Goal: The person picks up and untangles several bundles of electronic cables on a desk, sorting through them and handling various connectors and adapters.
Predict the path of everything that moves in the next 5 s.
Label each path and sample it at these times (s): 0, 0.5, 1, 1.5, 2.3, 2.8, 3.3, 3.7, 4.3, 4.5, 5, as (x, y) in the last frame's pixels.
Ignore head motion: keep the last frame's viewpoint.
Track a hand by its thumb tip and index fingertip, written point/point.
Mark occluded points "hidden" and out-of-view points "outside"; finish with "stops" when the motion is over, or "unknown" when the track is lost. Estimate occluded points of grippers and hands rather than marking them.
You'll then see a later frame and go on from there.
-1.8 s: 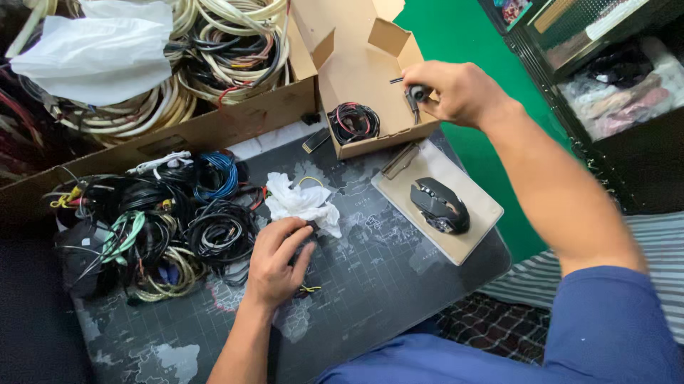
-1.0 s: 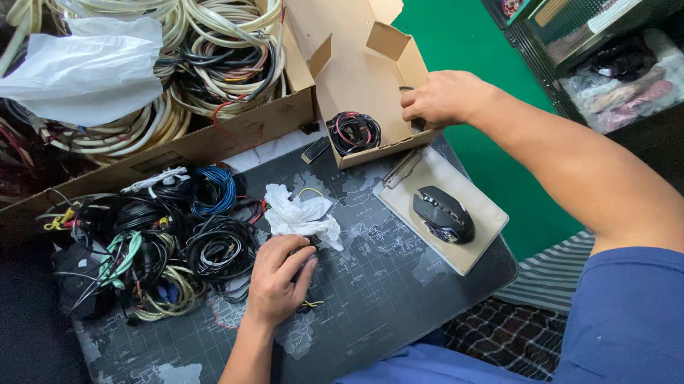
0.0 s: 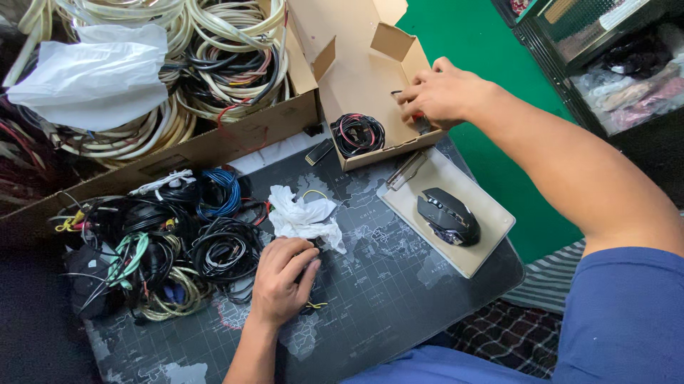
small open cardboard box: (372, 99) (372, 99) (372, 99) (372, 99) (381, 102) (381, 102) (379, 100) (378, 87) stops
red and black connector: (418, 115) (407, 129) (403, 139) stops
crumpled white tissue: (305, 217) (305, 217) (305, 217) (305, 217) (305, 217) (305, 217) (305, 217) (305, 217) (297, 202) (295, 213) (313, 231)
thin red wire: hidden hidden hidden hidden hidden hidden hidden hidden (264, 216) (264, 216) (274, 230)
left hand: (318, 263)/(314, 253) (319, 262)/(315, 252) (319, 263)/(315, 253) (319, 263)/(316, 254) (319, 262)/(316, 254) (321, 262)/(318, 255) (318, 261)/(315, 256) (279, 247)/(272, 243) (272, 246)/(260, 238) (273, 240)/(264, 230) (271, 210)/(276, 205)
right hand: (435, 116)/(413, 123) (421, 133)/(411, 122) (414, 134)/(414, 134) (405, 155)/(403, 140) (415, 166)/(405, 161) (413, 162)/(401, 157) (405, 155)/(398, 148) (319, 237)/(309, 206) (311, 208)/(309, 183) (304, 223)/(310, 207) (327, 233)/(321, 229)

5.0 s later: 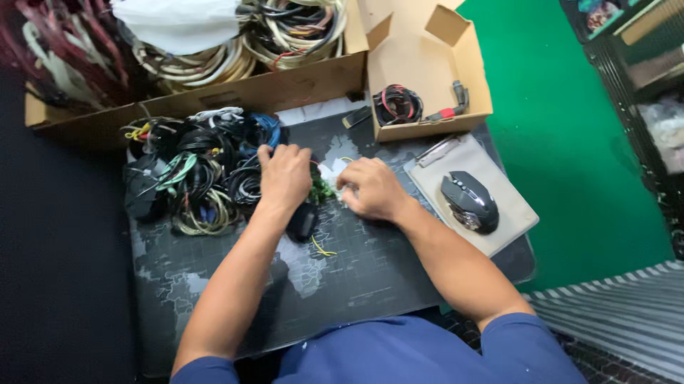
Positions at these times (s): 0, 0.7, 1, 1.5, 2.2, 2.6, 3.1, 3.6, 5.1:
crumpled white tissue: (337, 176) (298, 238) stops
thin red wire: (302, 174) (311, 194) (319, 191) (316, 192) (323, 183) (325, 181) (323, 189) (325, 195) (332, 201)
bunch of green connectors: (320, 190) (312, 220) (325, 215) (317, 213) (319, 211) (320, 209) (318, 216) (318, 216) (323, 222)
left hand: (303, 162)/(308, 158) (296, 190)/(295, 184) (315, 195)/(309, 190) (299, 189)/(299, 181) (302, 188)/(304, 182) (311, 192)/(309, 181) (312, 195)/(309, 181) (308, 190)/(310, 187) (315, 196)/(316, 192)
right hand: (347, 191)/(343, 187) (327, 201)/(323, 178) (328, 194)/(325, 187) (332, 193)/(331, 192) (341, 181)/(341, 173) (339, 177)/(341, 172) (328, 192)/(327, 181) (390, 200)/(399, 193) (452, 211)/(461, 187)

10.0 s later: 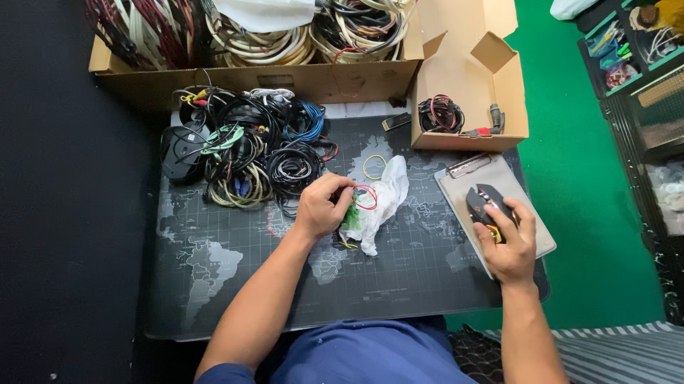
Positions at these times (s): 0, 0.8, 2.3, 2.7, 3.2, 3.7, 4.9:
thin red wire: (366, 196) (359, 180) (357, 185) (354, 186) (359, 186) (358, 190) (361, 176)
left hand: (351, 189)/(351, 184) (342, 179)/(341, 177) (351, 187)/(350, 181) (344, 181)/(344, 185) (353, 193)/(350, 185) (342, 182)/(343, 187) (338, 195)/(337, 199)
right hand: (476, 225)/(488, 208) (452, 222)/(467, 203) (361, 183)/(359, 178) (364, 182)/(361, 179) (365, 183)/(365, 178) (373, 179)/(370, 189) (396, 163)/(382, 147)

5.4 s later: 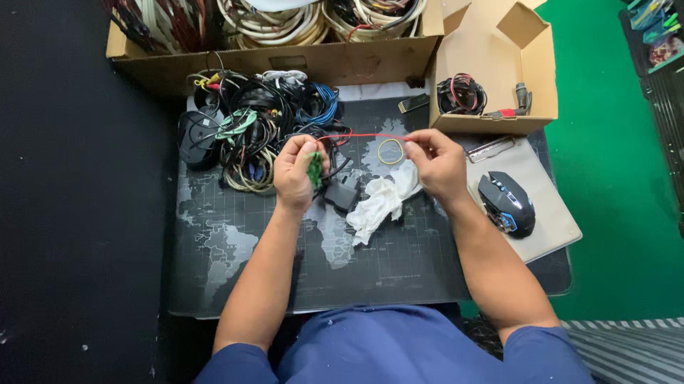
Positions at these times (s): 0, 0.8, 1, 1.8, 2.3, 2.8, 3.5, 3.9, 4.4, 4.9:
thin red wire: (361, 135) (389, 141) (383, 155) (367, 165) (375, 169) (378, 176) (379, 175) (374, 175) stops
bunch of green connectors: (315, 170) (360, 141) stops
left hand: (310, 145)/(314, 146) (366, 139)/(348, 102) (377, 161)/(378, 134) (358, 160)/(355, 158) (368, 169)/(368, 166) stops
right hand: (407, 145)/(406, 141) (404, 147)/(400, 143) (392, 159)/(388, 152) (381, 173)/(383, 168) (382, 172)/(388, 168) (384, 168)/(385, 162) (390, 160)/(387, 156) (384, 168)/(379, 164) stops

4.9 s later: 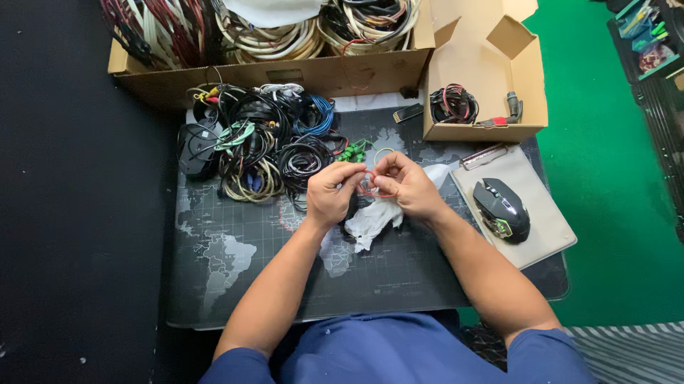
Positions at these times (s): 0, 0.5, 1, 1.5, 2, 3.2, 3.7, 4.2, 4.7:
thin red wire: (368, 181) (367, 182) (368, 187) (370, 180) (367, 179) (367, 180) (376, 177) (383, 169) (373, 175)
right hand: (376, 178)/(377, 170) (377, 182)/(377, 174) (378, 196)/(377, 173) (383, 168)/(382, 164) (384, 171)/(379, 167) (373, 178)/(374, 175) (385, 165)/(382, 172) (394, 156)/(385, 165) (383, 164)/(377, 170)

